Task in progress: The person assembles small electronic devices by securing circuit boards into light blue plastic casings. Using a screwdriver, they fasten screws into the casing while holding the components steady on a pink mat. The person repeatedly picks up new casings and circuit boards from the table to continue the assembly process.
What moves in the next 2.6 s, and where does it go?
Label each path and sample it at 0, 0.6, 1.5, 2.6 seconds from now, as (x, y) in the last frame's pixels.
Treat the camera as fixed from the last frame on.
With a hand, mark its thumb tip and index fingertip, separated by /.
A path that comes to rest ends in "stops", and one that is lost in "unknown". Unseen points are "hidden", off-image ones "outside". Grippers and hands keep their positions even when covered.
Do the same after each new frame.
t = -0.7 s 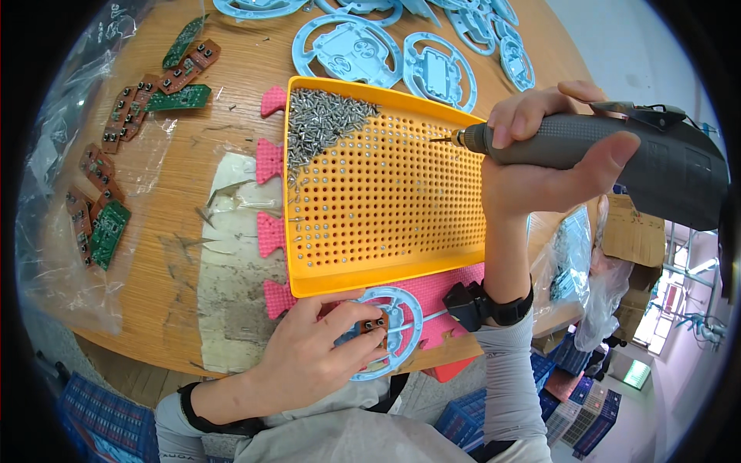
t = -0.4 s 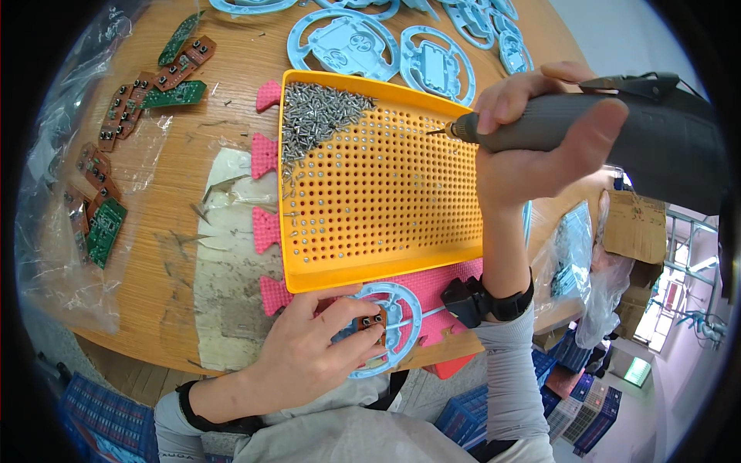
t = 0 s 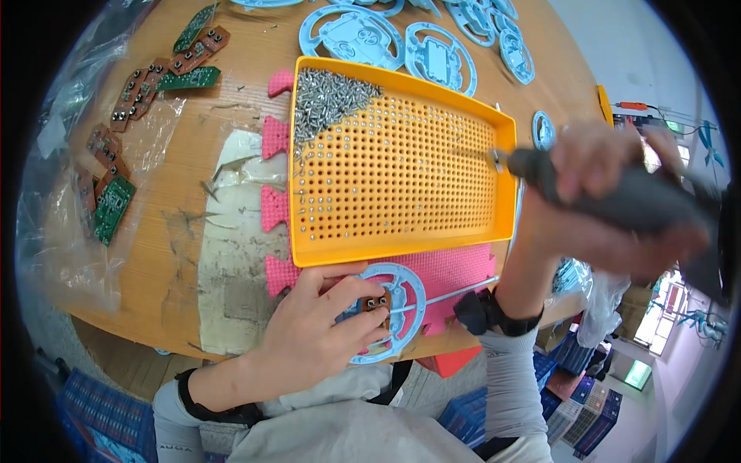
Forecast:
dark grey electric screwdriver: (614, 194) (501, 433) (476, 432) (622, 131)
right hand: (695, 270)/(653, 123) outside/(493, 447) outside/(472, 451) (669, 159)/(580, 49)

